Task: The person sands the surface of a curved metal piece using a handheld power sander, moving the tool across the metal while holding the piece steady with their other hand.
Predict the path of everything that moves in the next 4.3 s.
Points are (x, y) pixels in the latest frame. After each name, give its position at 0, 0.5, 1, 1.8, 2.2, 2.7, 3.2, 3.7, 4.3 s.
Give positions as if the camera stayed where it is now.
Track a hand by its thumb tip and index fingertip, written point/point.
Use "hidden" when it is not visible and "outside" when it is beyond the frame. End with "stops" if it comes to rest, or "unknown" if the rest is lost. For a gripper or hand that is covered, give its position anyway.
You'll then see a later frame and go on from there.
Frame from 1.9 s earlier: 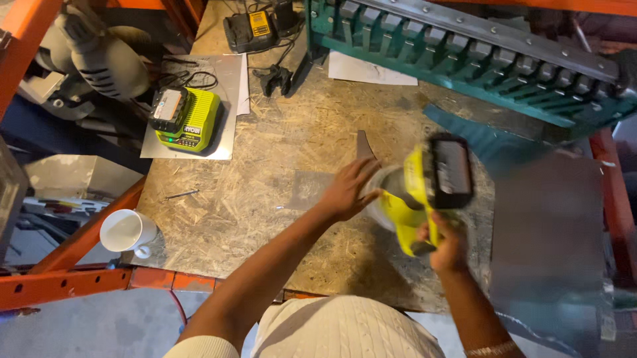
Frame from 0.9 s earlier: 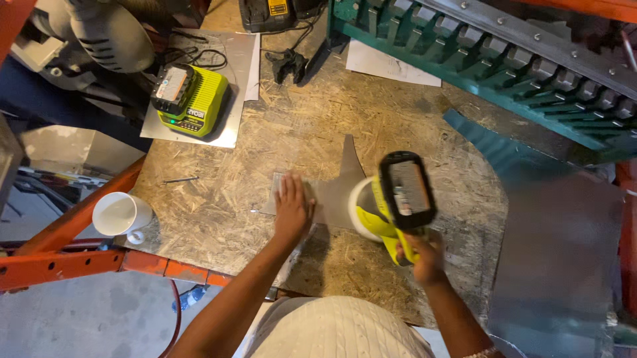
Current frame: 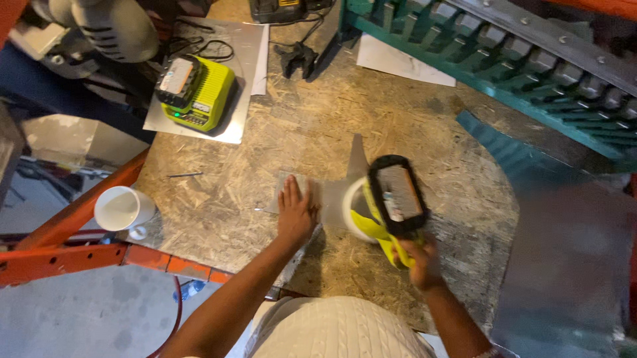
lime green cordless power sander: (386, 207) (457, 221) (511, 232) (449, 224) (444, 223) (442, 219) (426, 216) (400, 201) (392, 203)
left hand: (320, 204)/(305, 179) (320, 202)/(306, 176) (339, 198)/(325, 170) (342, 200)/(324, 168) (339, 200)/(321, 167) (336, 215)/(319, 188) (318, 216)/(306, 185) stops
right hand: (396, 239)/(399, 237) (471, 259)/(465, 262) (516, 273)/(520, 271) (452, 262)/(454, 262) (449, 258)/(451, 259) (445, 254)/(447, 257) (432, 249)/(430, 250) (411, 231)/(408, 229) (389, 245)/(398, 242)

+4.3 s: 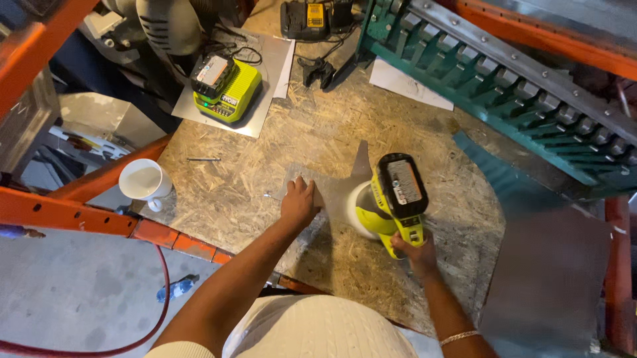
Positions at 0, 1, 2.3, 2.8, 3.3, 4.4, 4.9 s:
lime green cordless power sander: (391, 202) (384, 185) (376, 153) (388, 180) (418, 217) (387, 186) (382, 151)
left hand: (321, 211)/(312, 182) (315, 207)/(312, 184) (309, 192)/(310, 182) (312, 194)/(311, 183) (314, 207)/(313, 184) stops
right hand: (386, 240)/(394, 238) (378, 217)/(382, 222) (370, 181)/(375, 186) (381, 210)/(385, 216) (421, 251)/(427, 254) (388, 219)/(398, 212) (387, 182)/(396, 180)

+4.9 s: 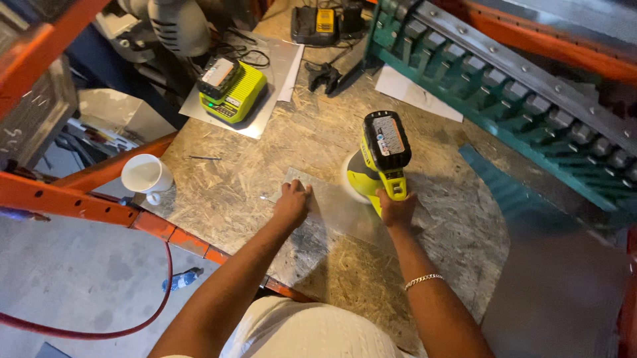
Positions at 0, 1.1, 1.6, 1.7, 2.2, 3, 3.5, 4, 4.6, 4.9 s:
lime green cordless power sander: (378, 159) (414, 220) (436, 232) (431, 227) (382, 198) (377, 162) (383, 159) (371, 154) (407, 207) (421, 228)
right hand: (381, 190)/(391, 189) (421, 254)/(428, 245) (433, 266)/(441, 268) (429, 262)/(437, 265) (379, 232)/(390, 228) (377, 195)/(382, 199) (383, 190)/(387, 193) (371, 188)/(374, 194) (400, 242)/(405, 245) (445, 270)/(428, 261)

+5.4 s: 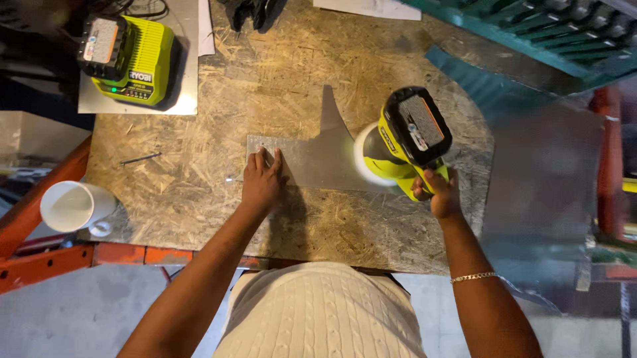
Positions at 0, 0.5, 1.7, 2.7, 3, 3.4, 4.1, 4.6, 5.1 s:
lime green cordless power sander: (404, 141) (375, 141) (414, 158) (365, 148) (397, 160) (385, 167) (354, 105) (351, 111) (380, 152)
right hand: (425, 171)/(423, 176) (402, 166)/(403, 173) (445, 183)/(446, 185) (392, 174)/(384, 180) (421, 188)/(417, 191) (412, 193)/(407, 197) (371, 126)/(366, 147) (366, 136)/(363, 156) (401, 178)/(397, 186)

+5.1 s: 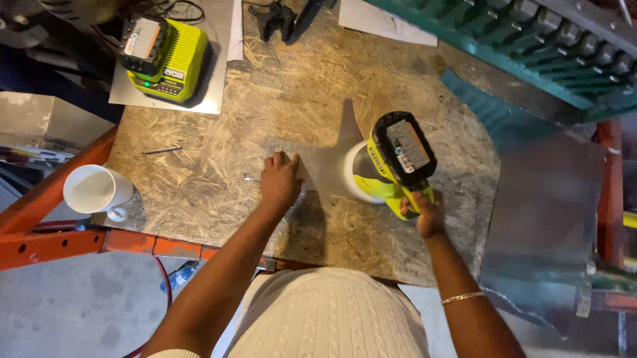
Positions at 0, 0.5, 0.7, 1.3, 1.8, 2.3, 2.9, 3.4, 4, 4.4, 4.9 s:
lime green cordless power sander: (392, 162) (428, 181) (437, 176) (398, 177) (355, 151) (388, 170) (374, 158) (361, 112) (369, 150) (408, 176) (404, 173)
right hand: (412, 188)/(406, 196) (439, 213)/(437, 218) (444, 209)/(453, 214) (419, 206)/(413, 210) (374, 178)/(371, 188) (409, 199)/(403, 205) (396, 184)/(392, 193) (377, 130)/(369, 151) (385, 174)/(378, 187) (424, 206)/(417, 216) (416, 203)/(415, 209)

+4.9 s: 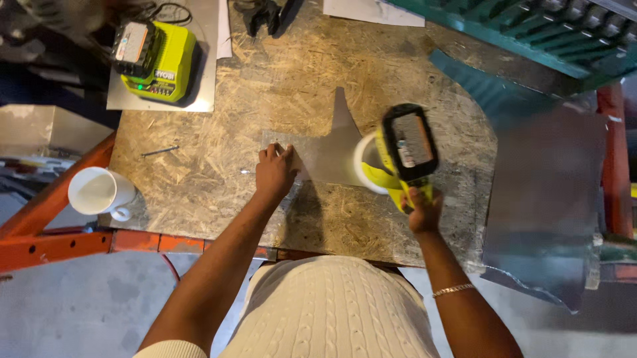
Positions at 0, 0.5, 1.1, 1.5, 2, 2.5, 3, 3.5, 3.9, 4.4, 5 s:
lime green cordless power sander: (398, 155) (374, 143) (435, 160) (431, 159) (369, 139) (353, 97) (360, 109) (399, 152) (411, 163) (378, 144) (340, 143)
right hand: (412, 183)/(412, 190) (380, 179)/(380, 187) (443, 193)/(436, 201) (444, 191)/(442, 195) (386, 167)/(386, 175) (368, 114)/(365, 136) (375, 132)/(373, 150) (418, 180)/(412, 191) (431, 190)/(426, 199) (397, 170)/(392, 184) (361, 167)/(362, 175)

